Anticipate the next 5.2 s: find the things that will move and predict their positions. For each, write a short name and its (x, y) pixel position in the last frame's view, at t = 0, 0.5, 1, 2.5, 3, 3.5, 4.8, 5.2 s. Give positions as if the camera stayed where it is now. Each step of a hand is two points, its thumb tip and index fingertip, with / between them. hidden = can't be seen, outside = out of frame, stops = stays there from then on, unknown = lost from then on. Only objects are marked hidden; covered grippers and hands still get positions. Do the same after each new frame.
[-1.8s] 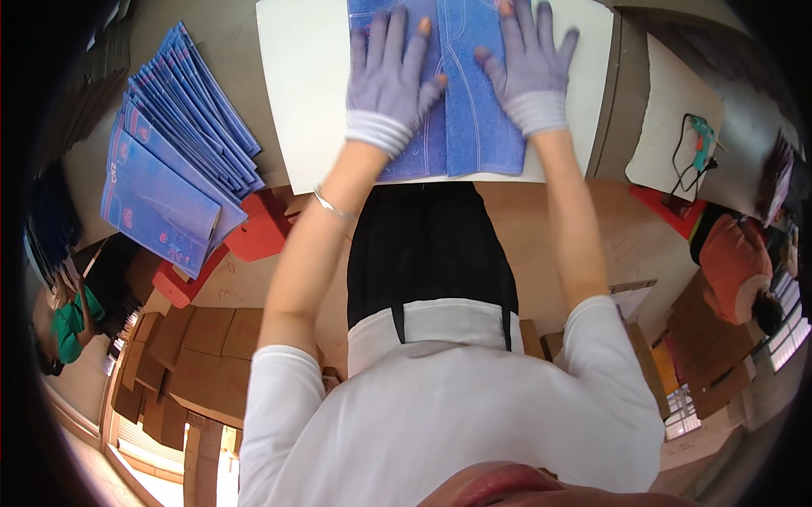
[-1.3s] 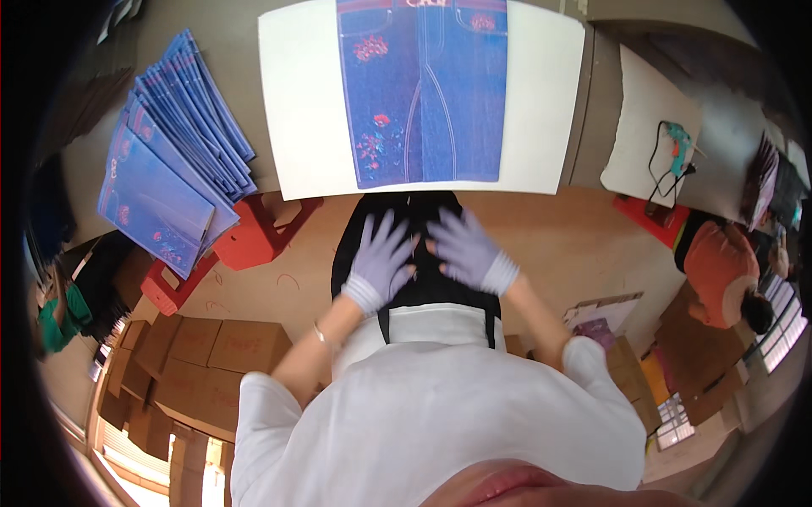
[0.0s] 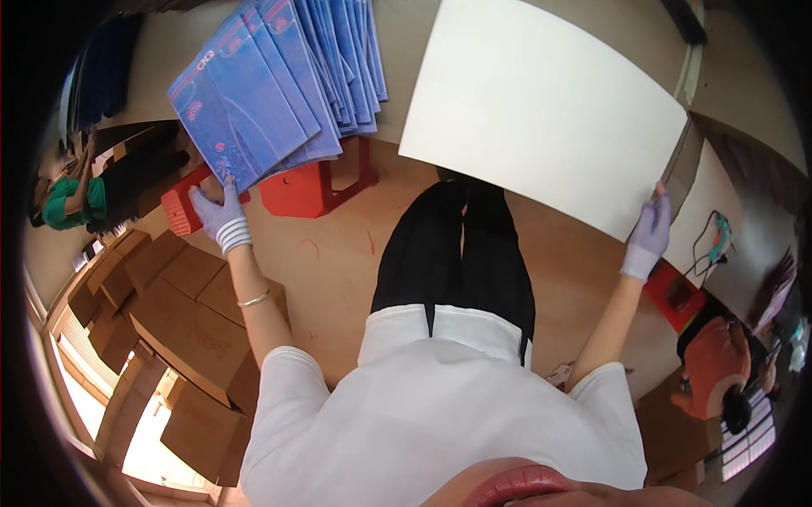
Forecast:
blue jeans-print paper sheet with white back: (539, 108) (554, 122) (555, 120) (537, 110) (539, 110) (526, 116) (246, 99) (246, 99)
left hand: (226, 181)/(211, 178) (482, 154)/(479, 114) (423, 84)/(414, 73) (533, 123)/(544, 81) (537, 122)/(548, 81) (506, 124)/(526, 90) (354, 130)/(342, 99) (474, 143)/(473, 108)

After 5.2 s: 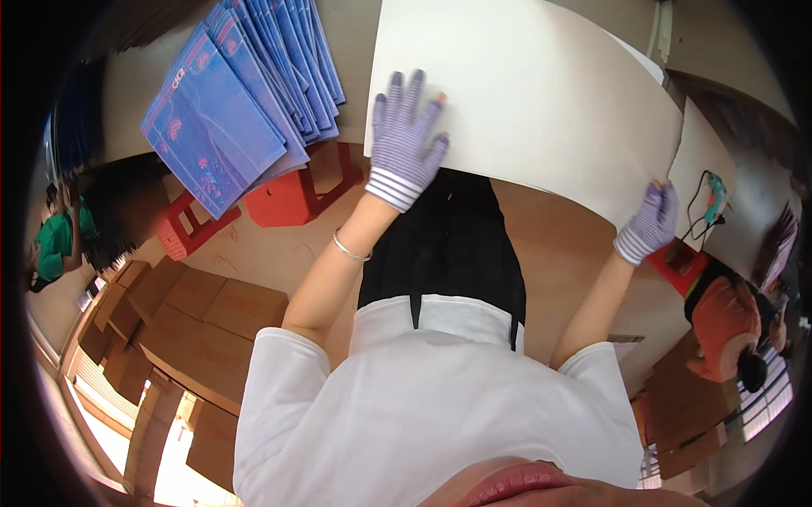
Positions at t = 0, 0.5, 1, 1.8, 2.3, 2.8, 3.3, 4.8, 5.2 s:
blue jeans-print paper sheet with white back: (514, 95) (521, 92) (523, 92) (528, 97) (533, 95) (524, 91) (505, 88) (503, 86) (499, 83)
left hand: (439, 130)/(432, 94) (442, 103)/(434, 65) (449, 102)/(442, 64) (378, 71)/(364, 59) (481, 101)/(488, 65) (490, 105)/(499, 64) (481, 100)/(493, 63) (456, 230)/(480, 188) (442, 132)/(436, 120)
right hand: (654, 182)/(661, 175) (637, 143)/(647, 135) (619, 142)/(647, 139) (654, 162)/(661, 149) (595, 125)/(614, 94) (549, 100)/(584, 70) (537, 88)/(566, 55) (480, 219)/(486, 182) (543, 174)/(553, 145)

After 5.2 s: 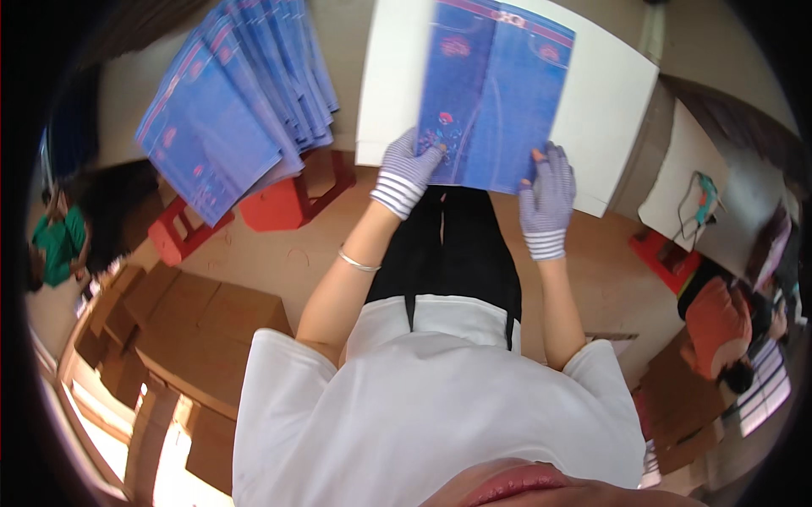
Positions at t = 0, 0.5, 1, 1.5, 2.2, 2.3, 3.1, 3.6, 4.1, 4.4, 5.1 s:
blue jeans-print paper sheet with white back: (492, 91) (230, 114) (215, 124) (215, 124) (215, 124) (215, 124) (215, 124) (215, 124) (215, 124) (215, 124) hidden
blue jeans-print paper sheet with white back: hidden (504, 95) (521, 104) (514, 105) (503, 98) (502, 98) (500, 96) (500, 94) (504, 91) (499, 84) (210, 131)
left hand: (435, 140)/(430, 127) (203, 177)/(188, 174) (472, 154)/(469, 116) (389, 76)/(379, 65) (493, 111)/(503, 70) (490, 110)/(500, 69) (484, 108)/(494, 66) (497, 64)/(510, 21) (442, 226)/(450, 200) (445, 139)/(438, 122) (285, 143)/(267, 114)
right hand: (534, 181)/(544, 152) (604, 154)/(639, 148) (627, 171)/(647, 165) (634, 163)/(644, 152) (529, 102)/(573, 70) (528, 101)/(571, 70) (520, 98)/(559, 66) (538, 62)/(564, 31) (507, 240)/(506, 214) (557, 168)/(563, 139) (611, 152)/(638, 148)

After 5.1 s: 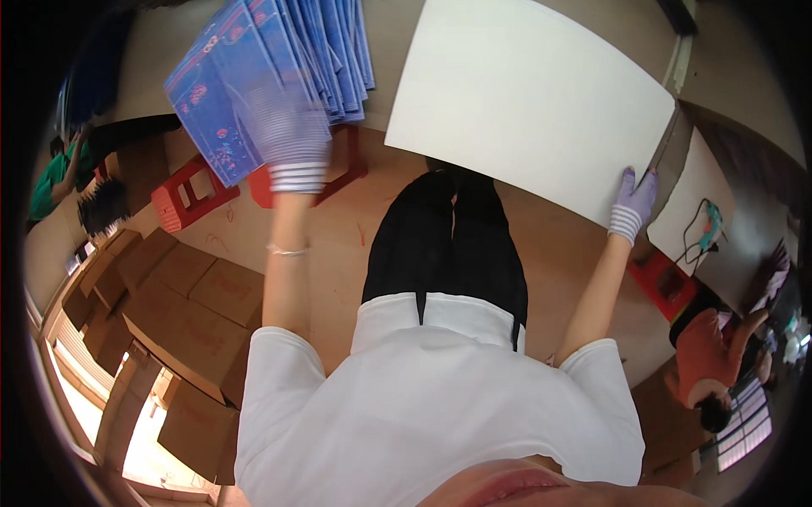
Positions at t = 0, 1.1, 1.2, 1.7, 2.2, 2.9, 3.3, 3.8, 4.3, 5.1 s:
left hand: (310, 116)/(297, 84) (507, 110)/(518, 75) (514, 111)/(528, 79) (510, 108)/(528, 81) (507, 108)/(525, 79) (509, 114)/(528, 82) (542, 30)/outside (460, 217)/(488, 200) (503, 111)/(528, 88) (462, 89)/(463, 58)
right hand: (625, 167)/(650, 167) (586, 132)/(612, 107) (566, 122)/(599, 97) (550, 126)/(574, 94) (545, 122)/(567, 90) (532, 136)/(557, 98) (562, 35)/(577, 8) (524, 234)/(518, 219) (594, 127)/(577, 126) (580, 207)/(577, 192)

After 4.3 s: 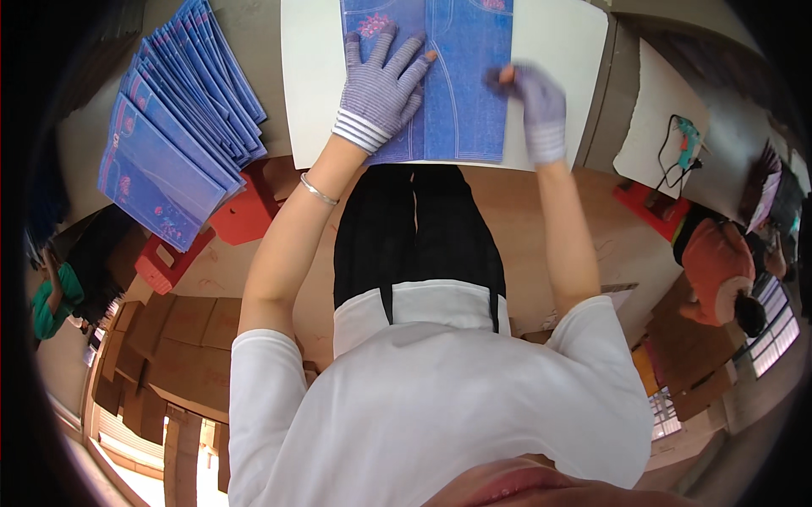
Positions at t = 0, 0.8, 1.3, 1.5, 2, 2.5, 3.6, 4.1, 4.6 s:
blue jeans-print paper sheet with white back: (428, 66) (430, 68) (439, 70) (426, 72) (435, 48) (379, 60) (146, 170) stops
blue jeans-print paper sheet with white back: hidden hidden hidden hidden hidden (508, 65) (451, 68) (450, 68) (419, 82)
left hand: (413, 85)/(433, 51) (354, 81)/(342, 49) (437, 104)/(453, 74) (427, 108)/(447, 76) (413, 98)/(431, 71) (344, 148)/(336, 131) (394, 131)/(388, 91) (263, 68)/(251, 64) (274, 78)/(297, 67)
right hand: (521, 70)/(502, 74) (530, 162)/(522, 147) (526, 120)/(513, 118) (528, 15)/(517, 19) (494, 148)/(483, 150) (480, 138)/(477, 125) (572, 129)/(589, 115) (577, 111)/(585, 95) (556, 95)/(560, 72)

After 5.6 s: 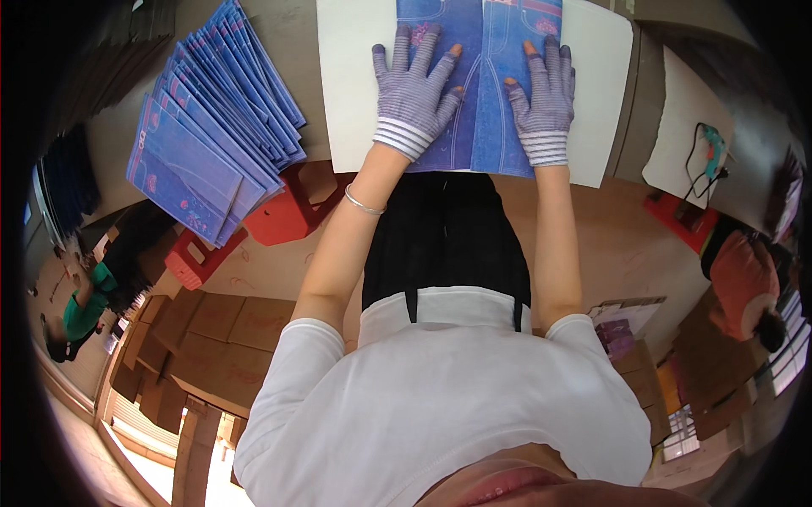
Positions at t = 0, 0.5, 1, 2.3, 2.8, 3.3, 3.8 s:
blue jeans-print paper sheet with white back: (477, 79) (475, 79) (472, 80) (472, 77) (376, 79) (190, 167) (190, 167)
right hand: (504, 77)/(528, 43) (501, 77)/(519, 43) (493, 77)/(510, 42) (486, 236)/(485, 204) (519, 164)/(512, 134) (607, 110)/(638, 105) (602, 123)/(631, 109)

